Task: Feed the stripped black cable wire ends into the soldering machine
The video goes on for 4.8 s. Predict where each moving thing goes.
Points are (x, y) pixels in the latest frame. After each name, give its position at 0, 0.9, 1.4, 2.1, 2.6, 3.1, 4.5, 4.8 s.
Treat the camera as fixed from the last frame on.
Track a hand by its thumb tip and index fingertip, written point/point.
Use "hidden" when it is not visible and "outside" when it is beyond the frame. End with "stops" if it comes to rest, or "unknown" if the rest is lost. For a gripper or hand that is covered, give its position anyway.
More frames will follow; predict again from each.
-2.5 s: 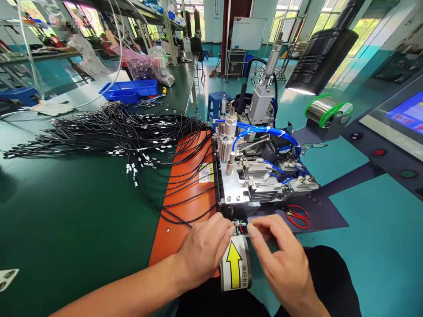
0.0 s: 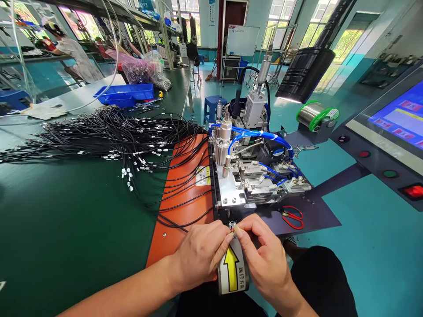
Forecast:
left hand: (229, 239)/(226, 249) (230, 241)/(224, 252) (230, 239)/(224, 250) (221, 232)/(231, 227) (221, 232)/(231, 227) (219, 233)/(229, 227) (222, 234)/(229, 229) (223, 234)/(229, 230)
right hand: (239, 229)/(236, 238) (243, 231)/(238, 239) (242, 228)/(241, 239) (241, 219)/(239, 228) (240, 218)/(237, 227) (240, 217)/(238, 227) (237, 226)/(238, 237) (240, 223)/(240, 234)

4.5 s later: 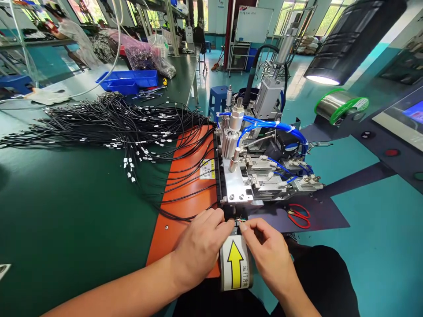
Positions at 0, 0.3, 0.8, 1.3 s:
right hand: (243, 223)/(244, 234) (246, 220)/(245, 231) (249, 220)/(247, 228) (247, 217)/(243, 221)

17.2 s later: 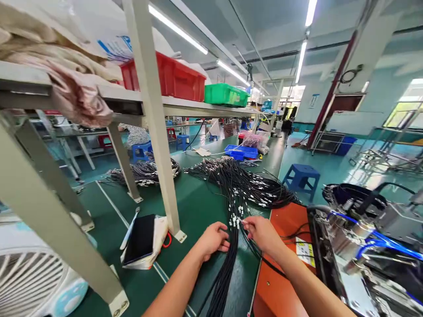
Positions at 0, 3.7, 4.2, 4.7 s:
bundle of black cables: (227, 269) (219, 220) (220, 245) (236, 304)
left hand: (230, 224)/(231, 224) (240, 133)/(241, 136) (249, 179)/(247, 179) (244, 281)/(244, 281)

